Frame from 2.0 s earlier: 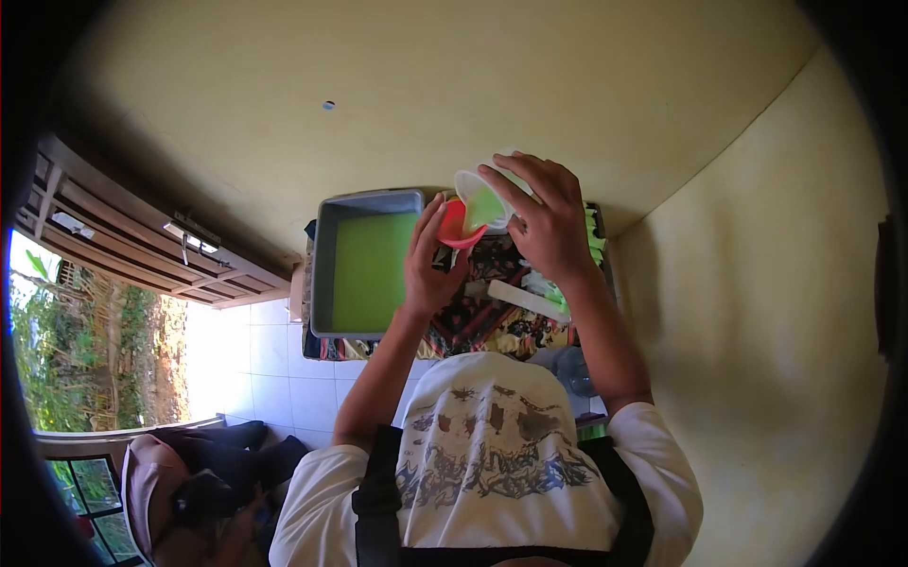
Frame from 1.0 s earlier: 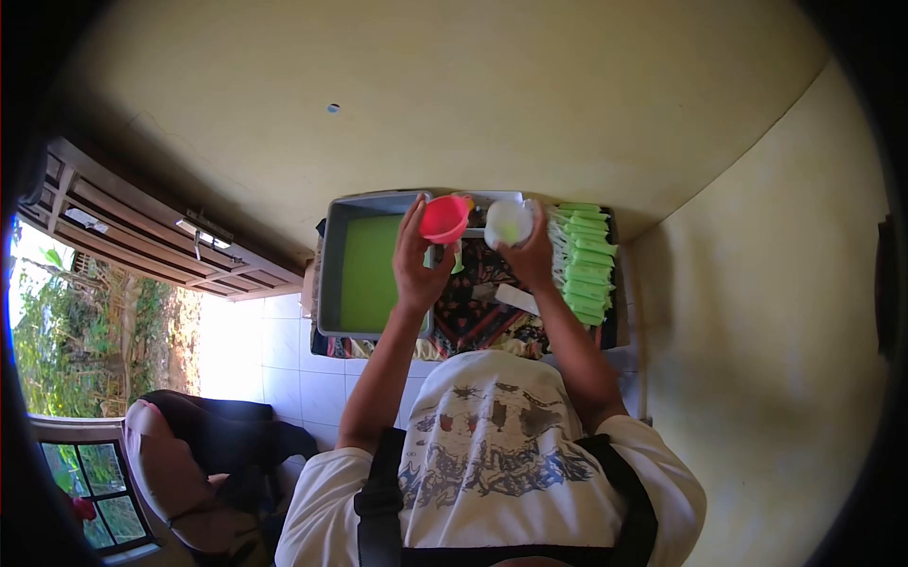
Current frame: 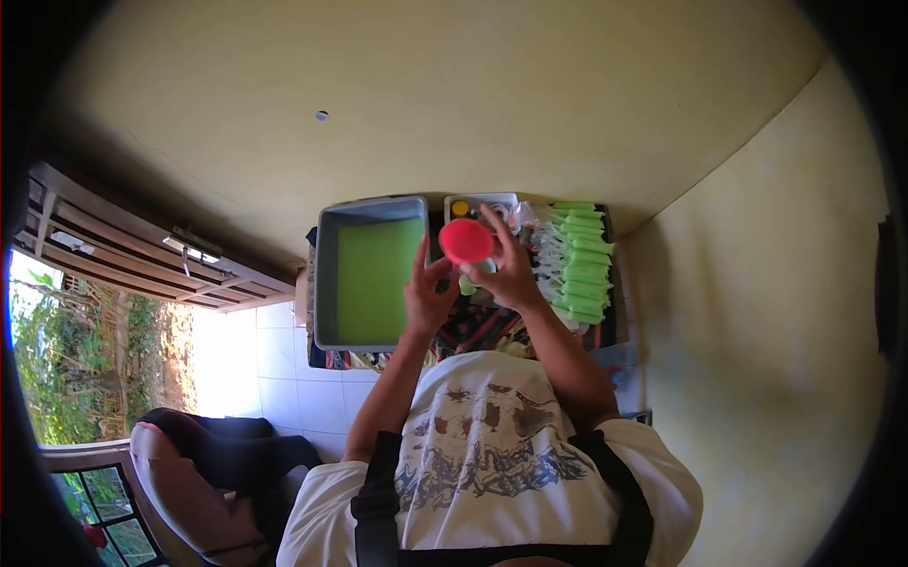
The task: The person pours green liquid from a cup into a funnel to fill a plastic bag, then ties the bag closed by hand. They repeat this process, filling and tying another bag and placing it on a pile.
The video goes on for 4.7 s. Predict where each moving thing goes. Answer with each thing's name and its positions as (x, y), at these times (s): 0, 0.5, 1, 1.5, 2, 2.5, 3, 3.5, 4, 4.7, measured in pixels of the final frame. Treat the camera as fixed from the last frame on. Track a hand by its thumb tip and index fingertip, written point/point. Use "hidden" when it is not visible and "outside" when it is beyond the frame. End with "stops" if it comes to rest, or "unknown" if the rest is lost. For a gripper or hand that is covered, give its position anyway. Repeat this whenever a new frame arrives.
pink plastic funnel: (465, 241) (479, 267) stops
narrow plastic bag: (465, 285) (459, 285) (484, 308) (484, 299) (486, 309) (488, 309) (487, 298) (490, 290) (510, 302) (547, 290)
left hand: (456, 275)/(425, 236) (457, 278)/(446, 253) (475, 269)/(473, 259) (470, 259)/(468, 251) (462, 286)/(466, 281) (466, 291)/(471, 286) (473, 300)/(474, 291) (483, 293)/(483, 287) (503, 288)/(519, 294) (534, 315)/(530, 319)
right hand: (462, 267)/(483, 208) (478, 284)/(485, 249) (476, 305)/(476, 296) (479, 295)/(479, 301) (479, 286)/(480, 300) (481, 285)/(483, 295) (485, 288)/(485, 286) (487, 284)/(482, 273) (509, 305)/(507, 298) (557, 294)/(553, 283)

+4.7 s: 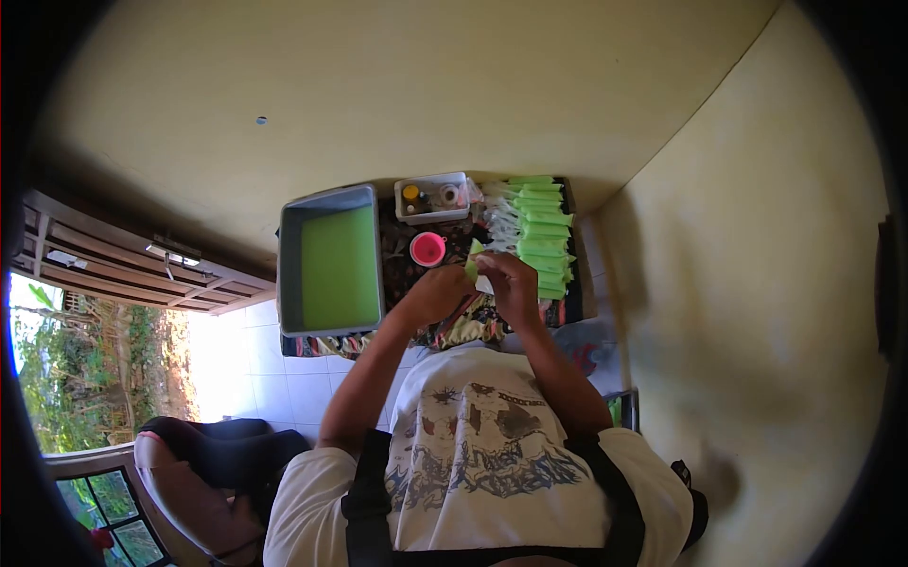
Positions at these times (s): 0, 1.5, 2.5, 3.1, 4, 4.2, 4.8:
narrow plastic bag: (474, 261) (430, 303) (425, 275) (429, 278) (431, 256) (440, 280) (457, 257)
left hand: (465, 288)/(464, 292) (428, 276)/(428, 270) (416, 276)/(418, 260) (420, 269)/(426, 273) (425, 263)/(425, 253) (435, 263)/(433, 254) (449, 250)/(456, 254)
right hand: (481, 263)/(476, 253) (435, 276)/(434, 275) (430, 279)/(429, 272) (432, 275)/(430, 264) (432, 251)/(435, 252) (437, 249)/(443, 248) (460, 266)/(457, 244)

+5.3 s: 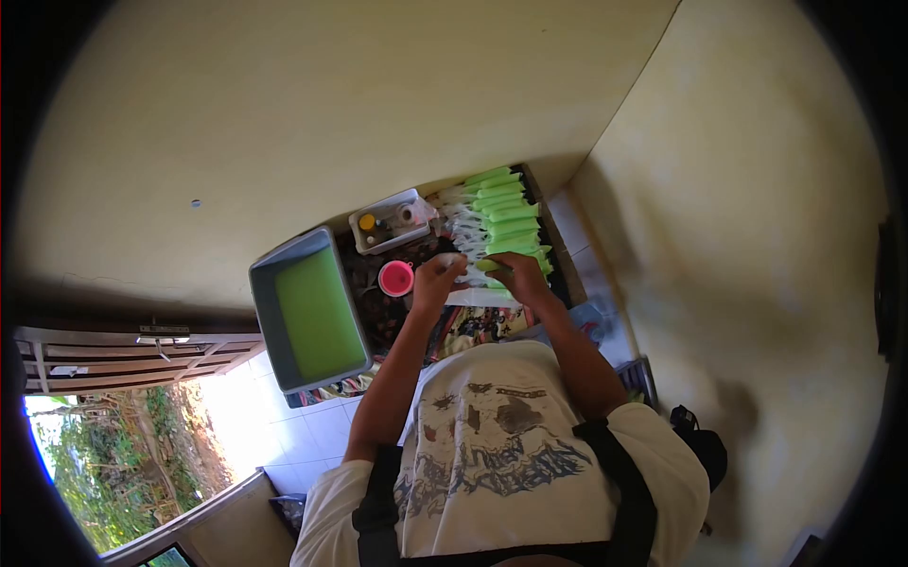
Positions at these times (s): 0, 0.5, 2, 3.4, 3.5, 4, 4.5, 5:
narrow plastic bag: (484, 265) (505, 246) hidden hidden hidden hidden hidden hidden
narrow plastic bag: hidden hidden (405, 306) (422, 284) (410, 290) (370, 311) (352, 315) (345, 296)
left hand: (461, 259)/(464, 261) (448, 260)/(443, 247) (396, 312)/(389, 294) (401, 316)/(390, 291) (399, 303)/(385, 277) (362, 309)/(360, 307) (342, 312)/(347, 311) (318, 271)/(323, 270)
right hand: (488, 276)/(488, 259) (513, 246)/(515, 230) (412, 302)/(409, 294) (426, 262)/(429, 247) (408, 280)/(411, 264) (406, 290)/(404, 274) (387, 307)/(377, 285) (367, 333)/(363, 311)

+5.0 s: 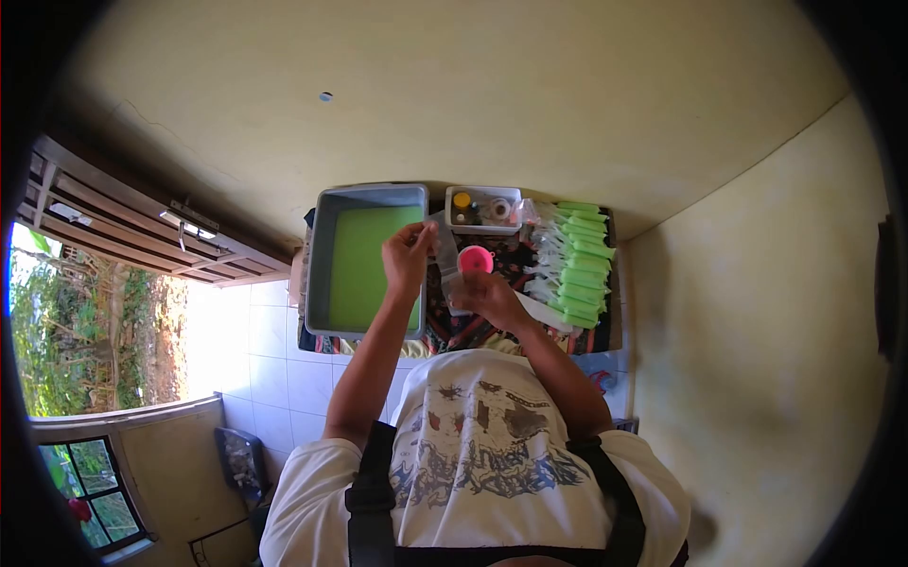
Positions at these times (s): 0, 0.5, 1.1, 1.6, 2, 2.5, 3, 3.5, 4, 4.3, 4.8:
pink plastic funnel: (475, 261) (475, 261) (478, 263) (483, 255) (485, 259) (478, 259) (463, 262) (448, 265) (378, 287) (334, 299) (286, 307)
translucent plastic cup: hidden hidden hidden (464, 269) (464, 269) (464, 269) (470, 266) (474, 264) (477, 263) (456, 254) (385, 258)
narrow plastic bag: (447, 259) (468, 278) (461, 292) (459, 296) (458, 298) (466, 308) (457, 299) (441, 300) (412, 322) (364, 326) (305, 326)
left hand: (432, 224)/(433, 226) (457, 298)/(477, 284) (448, 288)/(435, 258) (453, 295)/(434, 258) (460, 295)/(436, 253) (465, 293)/(440, 250) (460, 287)/(429, 246) (449, 284)/(431, 255) (391, 305)/(355, 283) (349, 316)/(309, 296) (300, 323)/(260, 304)
right hand: (454, 304)/(454, 281) (471, 259)/(470, 258) (484, 286)/(483, 273) (485, 266)/(492, 263) (498, 284)/(502, 271) (486, 289)/(497, 277) (472, 288)/(482, 275) (457, 293)/(463, 275) (473, 286)/(496, 242) (447, 269)/(469, 236) (387, 261)/(373, 242)

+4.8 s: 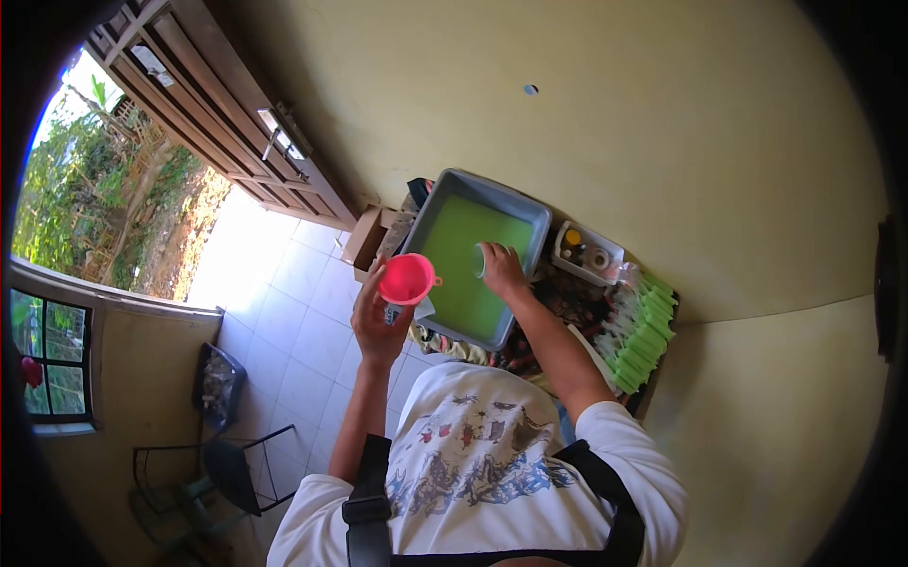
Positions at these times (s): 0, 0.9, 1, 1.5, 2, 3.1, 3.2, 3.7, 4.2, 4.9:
pink plastic funnel: (406, 279) (518, 273) (548, 272) (607, 280) (610, 278) (607, 275) (602, 274) (574, 286) (609, 295) (574, 304)
translucent plastic cup: (484, 261) (582, 256) (605, 261) (650, 274) (658, 268) (674, 264) (655, 275) (573, 305) (609, 321) hidden
narrow plastic bag: (423, 308) (522, 306) (533, 305) (586, 304) (602, 312) (595, 312) (591, 311) (564, 317) (575, 330) (570, 331)
left hand: (413, 301)/(382, 266) (511, 293)/(510, 252) (538, 293)/(542, 251) (598, 299)/(609, 257) (604, 296)/(615, 254) (597, 295)/(605, 249) (593, 295)/(599, 249) (565, 308)/(566, 263) (571, 318)/(560, 268) (582, 319)/(582, 287)
right hand: (487, 265)/(482, 241) (577, 285)/(613, 238) (603, 289)/(634, 242) (653, 296)/(671, 256) (666, 292)/(676, 253) (658, 287)/(704, 251) (641, 287)/(682, 264) (566, 321)/(596, 293) (594, 313)/(627, 277) (556, 342)/(563, 317)

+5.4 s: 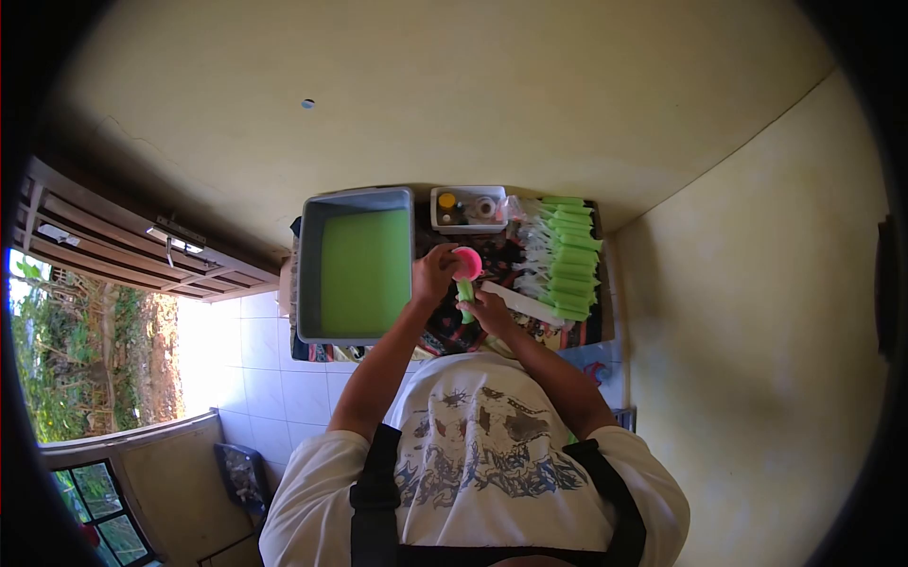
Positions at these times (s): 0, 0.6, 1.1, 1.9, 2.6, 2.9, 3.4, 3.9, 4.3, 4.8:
narrow plastic bag: (465, 298) (466, 298) (468, 294) (467, 282) (505, 262) (504, 267) (513, 288) (510, 298) (509, 286) (505, 279)
left hand: (458, 264)/(454, 245) (447, 283)/(446, 277) (452, 296)/(452, 286) (462, 278)/(486, 278) (503, 282)/(496, 290) (500, 288)/(497, 284) (516, 281)/(512, 274) (497, 275)/(490, 272) (503, 281)/(506, 274) (494, 284)/(493, 265)
right hand: (462, 302)/(460, 298) (462, 294)/(461, 295) (468, 284)/(465, 283) (469, 289)/(467, 283) (514, 265)/(509, 259) (504, 267)/(500, 262) (508, 268)/(508, 263) (502, 277)/(504, 270) (503, 280)/(496, 269) (501, 282)/(503, 275)

